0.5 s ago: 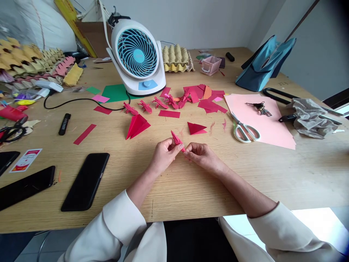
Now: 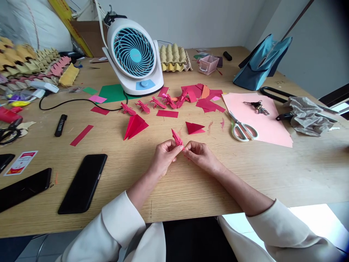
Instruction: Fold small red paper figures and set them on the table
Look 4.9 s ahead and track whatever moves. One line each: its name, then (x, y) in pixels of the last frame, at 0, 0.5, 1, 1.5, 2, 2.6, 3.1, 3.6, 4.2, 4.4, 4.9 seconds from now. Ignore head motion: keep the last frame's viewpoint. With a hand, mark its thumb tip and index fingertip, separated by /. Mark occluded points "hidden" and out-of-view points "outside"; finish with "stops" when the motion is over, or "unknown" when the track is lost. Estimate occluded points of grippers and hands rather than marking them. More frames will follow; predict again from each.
small folded red paper figure: (178, 139) (176, 138) (169, 133) (171, 136) (168, 131) (159, 128) (158, 129) stops
white-handled scissors: (240, 127) (240, 127) (240, 127) (235, 125) (222, 117) (180, 159) (178, 161) stops
left hand: (185, 146)/(181, 150) (184, 145)/(180, 149) (177, 139)/(172, 141) (178, 141)/(174, 142) (173, 135)/(170, 137) (164, 133)/(162, 136) stops
right hand: (181, 151)/(187, 155) (181, 150)/(186, 155) (225, 127)/(223, 125) (238, 129)/(245, 129) (221, 124)/(219, 124) (184, 163)/(187, 170) (182, 167)/(185, 173) stops

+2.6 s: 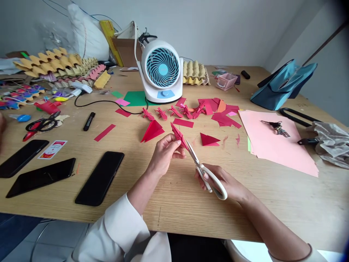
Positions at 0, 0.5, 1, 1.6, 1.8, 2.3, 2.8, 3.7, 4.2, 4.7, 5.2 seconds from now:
white-handled scissors: (201, 170) (199, 171) (198, 171) stops

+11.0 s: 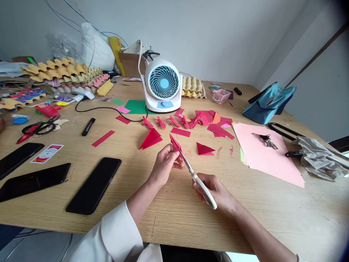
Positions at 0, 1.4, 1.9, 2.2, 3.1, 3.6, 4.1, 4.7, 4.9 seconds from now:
small folded red paper figure: (176, 145) (174, 145) (167, 140) (178, 147) (201, 166) (195, 167) (195, 170) (191, 180) (192, 179)
white-handled scissors: (195, 177) (193, 176) (198, 179) (248, 165) (269, 165) stops
left hand: (181, 152)/(179, 154) (181, 151)/(176, 153) (173, 146)/(167, 146) (181, 152)/(174, 150) (193, 168)/(194, 168) (193, 167)/(192, 169) (189, 170)/(191, 170) (186, 177)/(188, 180) (187, 180)/(188, 183)
right hand: (191, 184)/(198, 192) (190, 185)/(198, 191) (197, 190)/(198, 192) (247, 173)/(251, 175) (211, 169)/(210, 161) (193, 168)/(198, 166) (198, 170)/(203, 168) (199, 180)/(198, 182) (199, 181)/(200, 181)

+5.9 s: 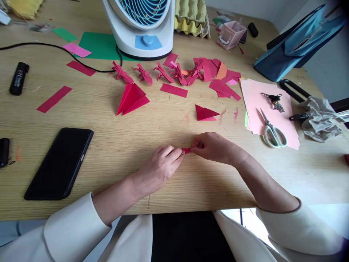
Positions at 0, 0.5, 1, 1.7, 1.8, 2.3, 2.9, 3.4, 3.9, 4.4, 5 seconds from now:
left hand: (174, 162)/(185, 155) (174, 161)/(186, 153) (174, 163)/(186, 154) (172, 164)/(186, 154) (173, 164)/(185, 155) (174, 165)/(182, 160) (166, 160)/(185, 155) (172, 164)/(186, 155) (178, 163)/(184, 157) (179, 157)/(186, 154) (176, 161)/(188, 154)
right hand: (196, 150)/(198, 154) (189, 150)/(198, 153) (192, 151)/(195, 153) (188, 150)/(192, 154) (188, 151)/(193, 153) (189, 152)/(189, 154) (182, 151)/(184, 146) (188, 150)/(186, 151) (190, 154)/(187, 156) (193, 164)/(187, 163) (196, 167)/(188, 164)

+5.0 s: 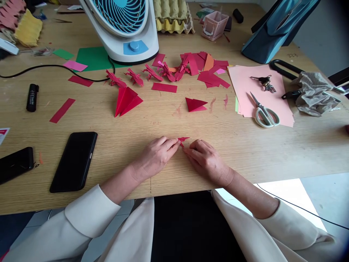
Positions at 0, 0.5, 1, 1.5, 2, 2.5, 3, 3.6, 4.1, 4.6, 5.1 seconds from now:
small folded red paper figure: (182, 140) (182, 140) (181, 140) (179, 141) (180, 142) (183, 148) (184, 144) (185, 144) (188, 145) stops
left hand: (171, 150)/(182, 143) (170, 152)/(182, 144) (171, 152)/(182, 142) (173, 153)/(182, 149) (177, 156)/(183, 150) (178, 157)/(185, 149) (186, 161)/(191, 154) (182, 146)/(182, 146) (183, 145)/(185, 148) stops
right hand: (189, 153)/(182, 152) (190, 153)/(183, 150) (189, 153)/(186, 151) (196, 152)/(188, 146) (191, 150)/(185, 145) (191, 153)/(183, 148) (192, 153)/(185, 148) (198, 150)/(184, 146) (203, 148)/(187, 147) stops

